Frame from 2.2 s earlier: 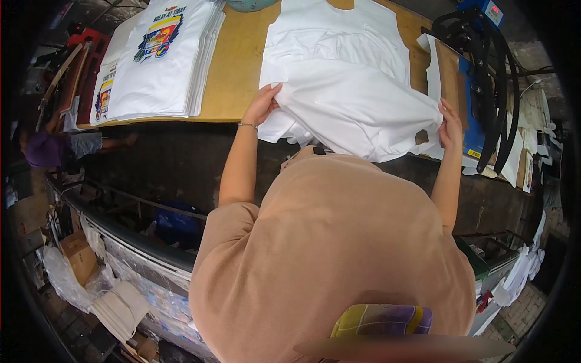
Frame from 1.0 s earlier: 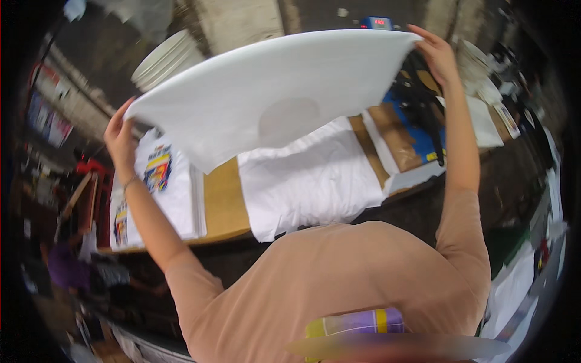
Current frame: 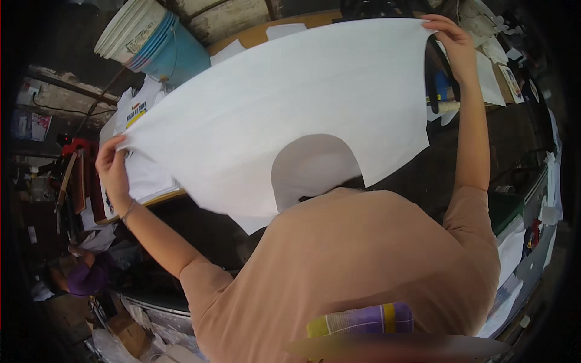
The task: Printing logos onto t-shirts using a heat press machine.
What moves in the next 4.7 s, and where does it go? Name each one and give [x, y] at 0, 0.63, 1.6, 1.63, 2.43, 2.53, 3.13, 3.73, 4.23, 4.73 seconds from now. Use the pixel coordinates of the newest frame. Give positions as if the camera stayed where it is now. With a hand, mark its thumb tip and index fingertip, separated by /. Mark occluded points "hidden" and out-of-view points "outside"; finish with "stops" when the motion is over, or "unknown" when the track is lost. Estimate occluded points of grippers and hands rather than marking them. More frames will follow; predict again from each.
plain white shirt panel: [281, 113] [274, 116] [411, 117] stops
blue heat press: [439, 83] [439, 83] [473, 88] [472, 87] [456, 85] [456, 81] [458, 81] [454, 78] [456, 79] [459, 83]
left hand: [121, 147]/[120, 136] [217, 121]/[217, 114] [435, 110]/[431, 94] [436, 108]/[430, 93] [428, 94]/[418, 88] [428, 92]/[418, 86] [429, 90]/[419, 85] [427, 87]/[417, 81] [428, 89]/[418, 82] [430, 92]/[421, 83]
right hand: [437, 33]/[427, 26] [333, 81]/[328, 72] [468, 251]/[475, 253] [470, 254]/[478, 257] [472, 246]/[483, 255] [474, 246]/[482, 256] [479, 263]/[469, 272] [493, 258]/[483, 273] stops

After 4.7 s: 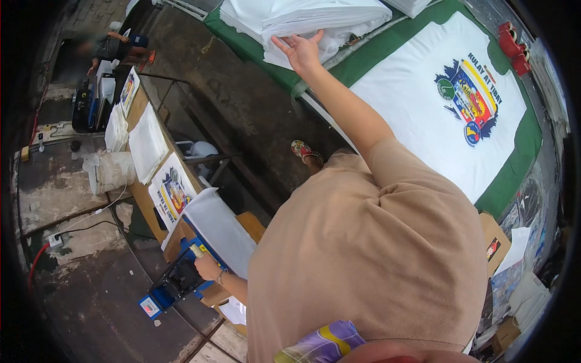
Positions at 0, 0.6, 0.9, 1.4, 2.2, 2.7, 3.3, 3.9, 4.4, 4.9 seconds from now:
right hand: [293, 37]/[320, 27] [318, 27]/[322, 31] [329, 29]/[319, 34] [327, 29]/[317, 36] [321, 33]/[321, 42] [316, 42]/[325, 44] [320, 46]/[323, 47] [306, 58]/[326, 52] [321, 53]/[323, 54] [321, 45]/[322, 52]

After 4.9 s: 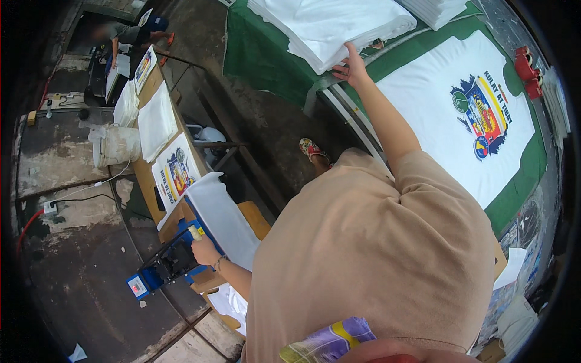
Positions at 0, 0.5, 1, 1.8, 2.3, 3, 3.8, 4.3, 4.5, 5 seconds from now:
right hand: [345, 44]/[344, 51] [344, 47]/[355, 49] [332, 36]/[330, 32] [336, 47]/[333, 38] [341, 48]/[341, 42] [337, 29]/[340, 24] [319, 44]/[326, 53] [315, 11]/[306, 2] [310, 14]/[311, 7] [327, 27]/[325, 20]

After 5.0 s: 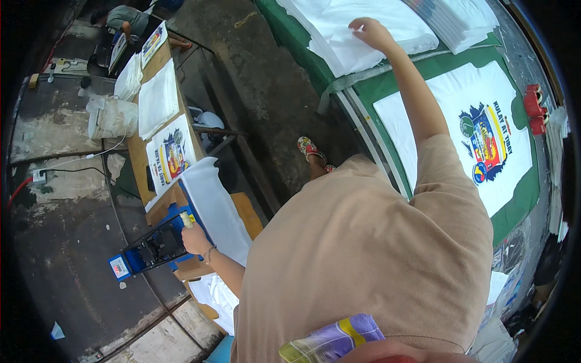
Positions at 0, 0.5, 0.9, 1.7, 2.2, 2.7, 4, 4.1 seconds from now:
left hand: [193, 224]/[191, 231] [193, 224]/[191, 231] [193, 224]/[190, 231] [193, 223]/[190, 230] [193, 223]/[190, 230] [193, 223]/[189, 231] [203, 218]/[202, 224] [203, 218]/[202, 223]
right hand: [351, 31]/[351, 24] [339, 57]/[342, 52] [346, 41]/[349, 26] [340, 82]/[347, 59] [368, 58]/[373, 44] [381, 52]/[399, 39] [295, 164]/[292, 162] [282, 170]/[276, 168]

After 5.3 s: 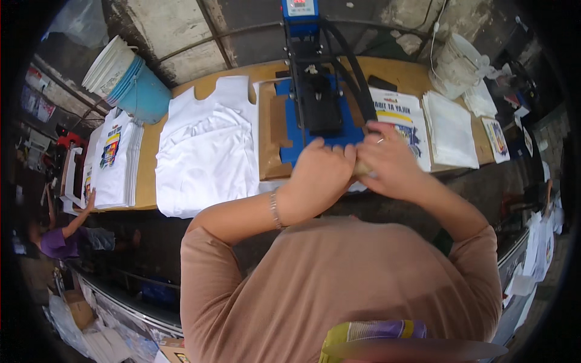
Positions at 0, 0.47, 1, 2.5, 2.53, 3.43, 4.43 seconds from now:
blue heat press: [318, 109] [326, 88] stops
white shirt panel with printed logo: [271, 186] [271, 186] [271, 186] [336, 165] [337, 168] outside outside
white transfer sheet: hidden [348, 164] [400, 120] [452, 141] stops
left hand: [343, 178]/[342, 167] [321, 185]/[306, 172] [373, 181]/[370, 175] [244, 186]/[255, 185] [247, 187]/[257, 186] outside outside
right hand: [367, 171]/[366, 156] [373, 167]/[388, 163] [419, 130]/[419, 125] [383, 160]/[372, 162] [386, 163]/[376, 164] [109, 337]/[116, 348] outside

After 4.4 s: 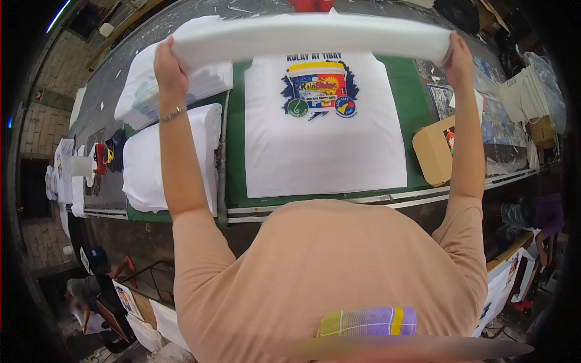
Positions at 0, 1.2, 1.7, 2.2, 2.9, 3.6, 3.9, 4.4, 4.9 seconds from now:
plain white shirt panel: [393, 327] [393, 327] [393, 327] [393, 327] [390, 329] [394, 344] [356, 350] [294, 360] outside
white shirt panel with printed logo: [313, 38] [326, 138] [347, 123] [347, 123] hidden hidden hidden hidden hidden
left hand: [171, 40]/[174, 42] [249, 189]/[245, 174] [264, 171]/[262, 155] [390, 220]/[397, 214] [429, 302]/[430, 301] [426, 331]/[427, 328] [400, 347]/[402, 346] [365, 350]/[374, 353] outside
right hand: [453, 35]/[446, 33] [405, 169]/[405, 158] [400, 212]/[405, 206] [385, 327]/[386, 328] [330, 352]/[327, 351] [329, 361]/[327, 361] [261, 340]/[259, 339] [208, 334]/[206, 333] outside

